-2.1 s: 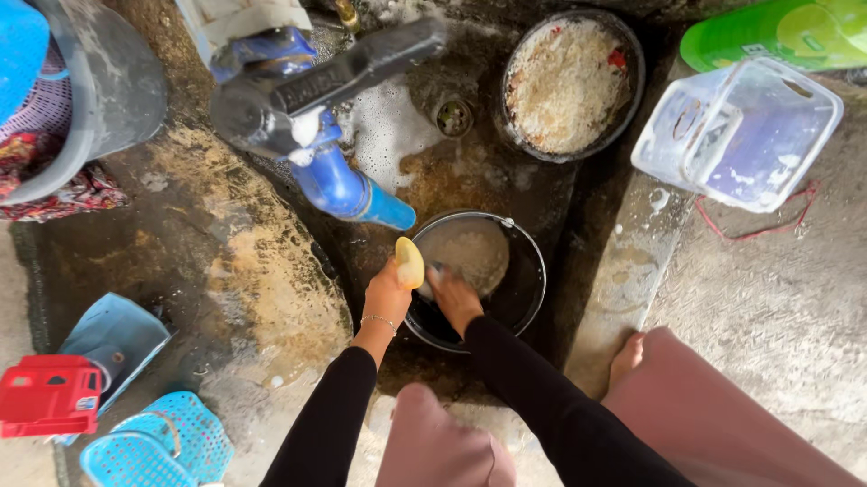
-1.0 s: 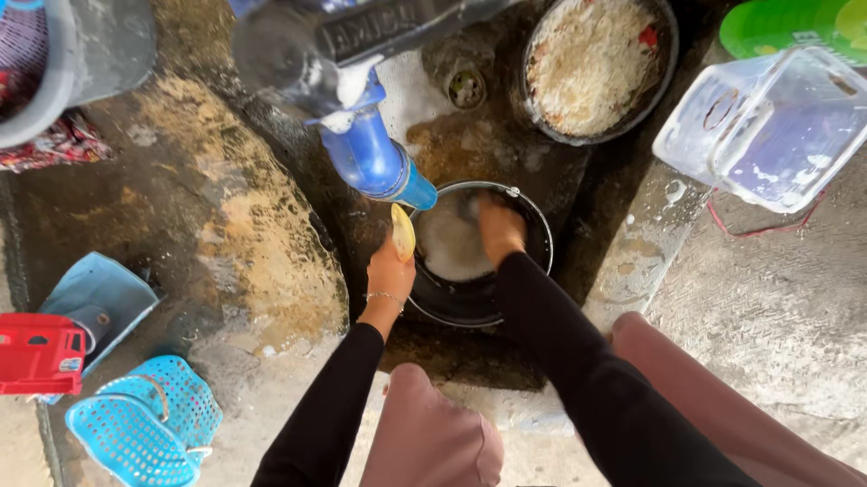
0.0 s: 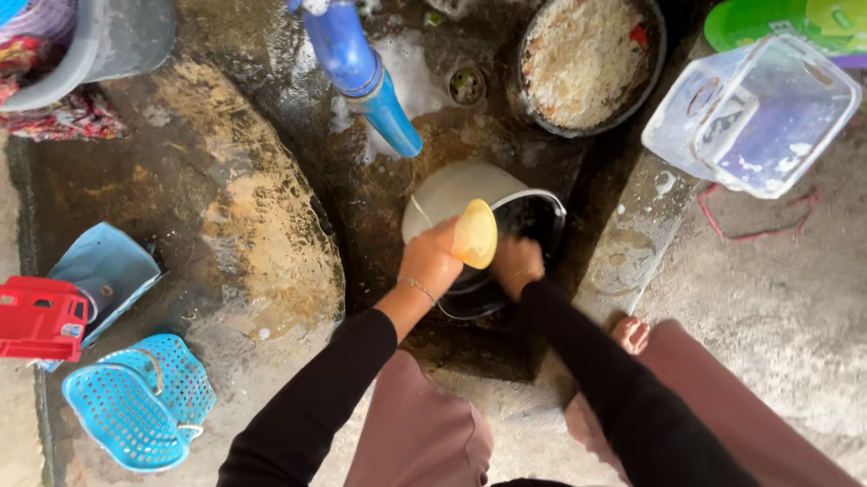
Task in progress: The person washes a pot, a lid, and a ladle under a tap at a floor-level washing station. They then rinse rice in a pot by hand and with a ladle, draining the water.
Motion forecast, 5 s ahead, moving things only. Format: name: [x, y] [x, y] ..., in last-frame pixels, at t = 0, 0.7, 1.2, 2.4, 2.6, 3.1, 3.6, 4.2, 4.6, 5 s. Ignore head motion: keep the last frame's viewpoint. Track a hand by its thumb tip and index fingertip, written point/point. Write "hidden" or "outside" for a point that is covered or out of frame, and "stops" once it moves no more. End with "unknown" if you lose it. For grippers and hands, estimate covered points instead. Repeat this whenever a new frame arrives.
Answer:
metal pot with dark interior: [481, 238] [494, 247] [495, 249] [524, 271] [508, 288] [466, 255] [455, 269] [433, 281] [431, 253] [457, 282]
yellow-orange plastic ladle: [471, 235] [472, 251] [457, 239] [482, 224] [482, 226] [443, 182] [430, 198] [444, 237] [412, 202] [418, 212]
yellow sponge with steel scourer: [498, 218] [508, 231] [473, 241] [476, 285] [475, 290] [472, 302] [476, 278] [557, 217] [489, 208] [507, 196]
left hand: [461, 246]/[467, 216] [463, 256]/[465, 227] [457, 258]/[458, 225] [476, 260]/[482, 217] [467, 256]/[477, 215] [445, 227]/[443, 206] [429, 239]/[432, 226] [434, 260]/[417, 260] [419, 231]/[407, 234] [418, 244]/[412, 243]
right hand: [491, 260]/[496, 255] [502, 243]/[509, 227] [479, 208]/[457, 208] [463, 243]/[459, 237] [506, 228]/[495, 216] [435, 269]/[434, 258] [484, 295]/[462, 272] [533, 234]/[526, 204] [462, 245]/[474, 193] [486, 205]/[494, 169]

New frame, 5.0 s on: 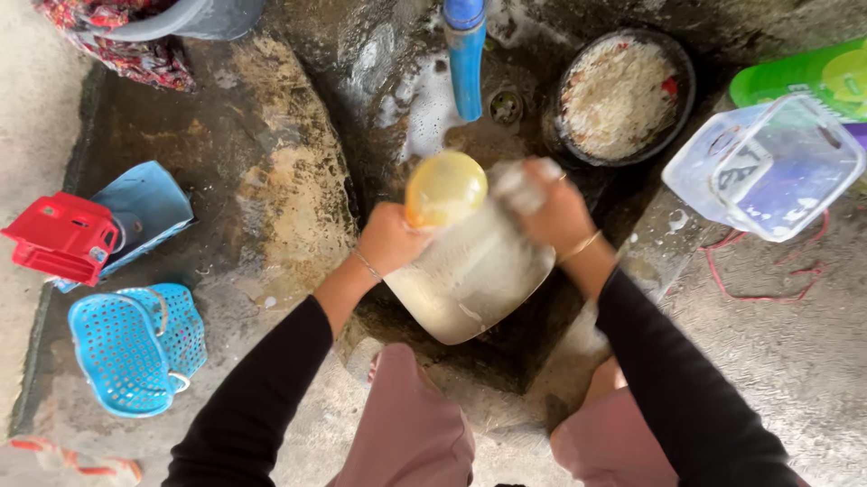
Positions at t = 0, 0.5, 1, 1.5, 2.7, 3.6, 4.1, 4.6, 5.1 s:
metal pot with dark interior: [467, 260] [461, 179] [450, 183] [428, 186] [449, 230] stops
yellow-orange plastic ladle: [442, 193] [341, 171] [333, 136] [320, 140] [491, 252] hidden hidden [438, 205] [438, 205]
yellow sponge with steel scourer: [526, 187] [538, 239] [557, 144] [515, 215] [744, 144] [764, 177] stops
left hand: [437, 222]/[430, 223] [382, 179]/[388, 184] [375, 167]/[375, 166] [362, 174]/[358, 161] [483, 289]/[466, 265] [464, 119]/[476, 110] [488, 83]/[492, 89] [450, 62]/[455, 99] [454, 86]/[472, 89]
right hand: [504, 197]/[516, 167] [540, 221]/[537, 215] [535, 155]/[553, 141] [503, 201]/[525, 196] [730, 144]/[741, 126] outside [619, 18]/[616, 19] [462, 101]/[452, 106] [456, 108]/[441, 95]

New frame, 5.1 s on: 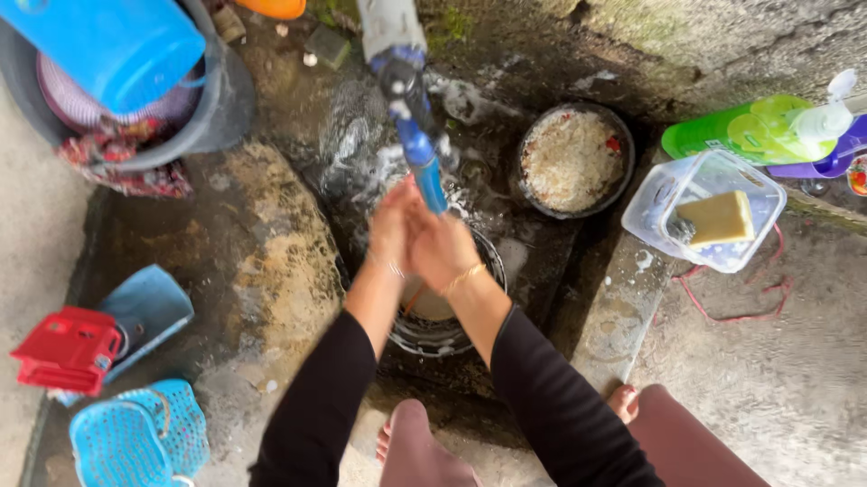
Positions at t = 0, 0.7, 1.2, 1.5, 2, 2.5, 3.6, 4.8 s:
yellow-orange plastic ladle: [415, 294] [415, 294] [415, 294] [431, 281] [452, 265] [467, 254] [453, 246] [454, 212]
left hand: [424, 184]/[440, 182] [428, 180]/[447, 182] [420, 180]/[436, 185] [427, 223]/[436, 221] [423, 296]/[422, 289] [430, 265]/[428, 265] [453, 201]/[456, 205] [449, 206]/[449, 187]
right hand: [429, 199]/[415, 188] [441, 170]/[425, 156] [432, 183]/[424, 168] [432, 198]/[422, 189] [421, 204]/[412, 209] [416, 201]/[412, 195] [448, 236]/[443, 243] [448, 216]/[438, 213]

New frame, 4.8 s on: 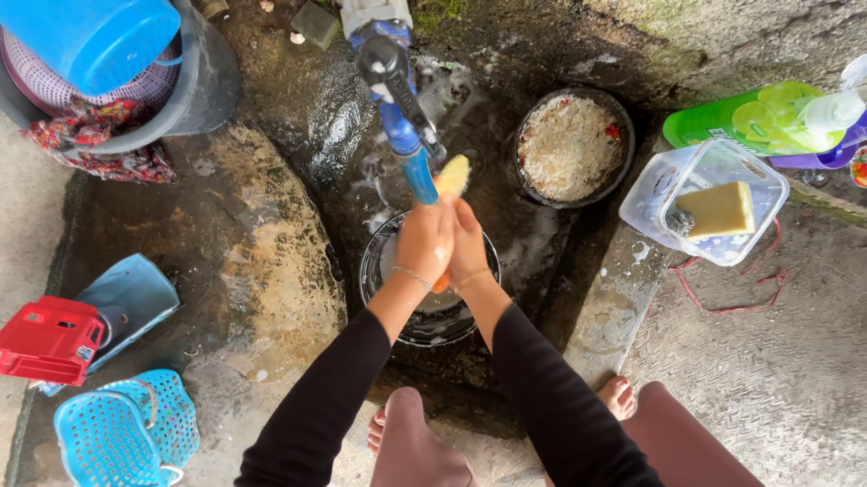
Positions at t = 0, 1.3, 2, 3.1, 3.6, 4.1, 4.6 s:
metal pot with dark interior: [429, 279] [425, 265] [459, 246] [441, 222] [427, 216] [422, 222] [460, 258]
yellow-orange plastic ladle: [448, 203] [438, 202] [788, 197] outside hidden hidden hidden
left hand: [444, 197]/[444, 176] [412, 333]/[413, 331] [513, 226]/[493, 223] [446, 188]/[424, 180] [356, 172]/[346, 189] [310, 208]/[350, 196] [411, 190]/[418, 195]
right hand: [443, 206]/[433, 202] [444, 217]/[436, 181] [787, 257]/[837, 232] outside [578, 195]/[564, 193] [487, 250]/[461, 247] [526, 206]/[527, 220]

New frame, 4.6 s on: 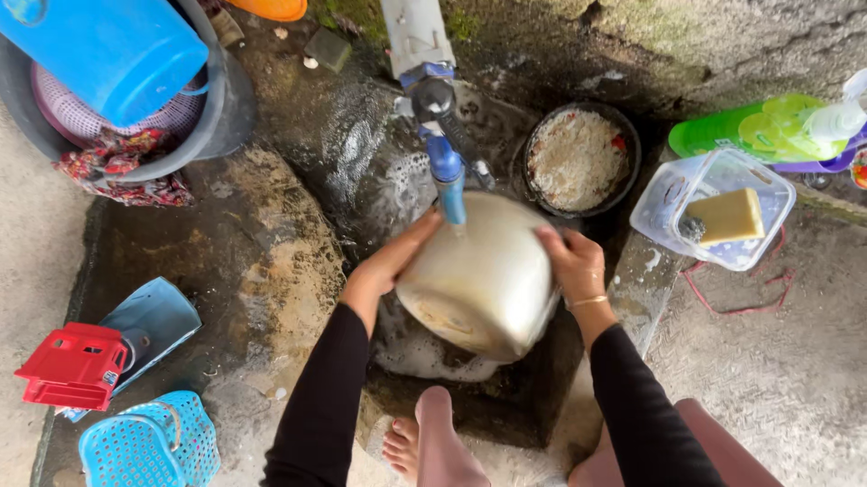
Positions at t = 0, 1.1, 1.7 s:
metal pot with dark interior: [480, 276] [473, 243] [454, 243]
left hand: [435, 215]/[439, 218] [428, 289]/[389, 248] [413, 297]/[374, 235]
right hand: [544, 226]/[543, 239] [434, 210]/[439, 222] [434, 249]/[438, 240]

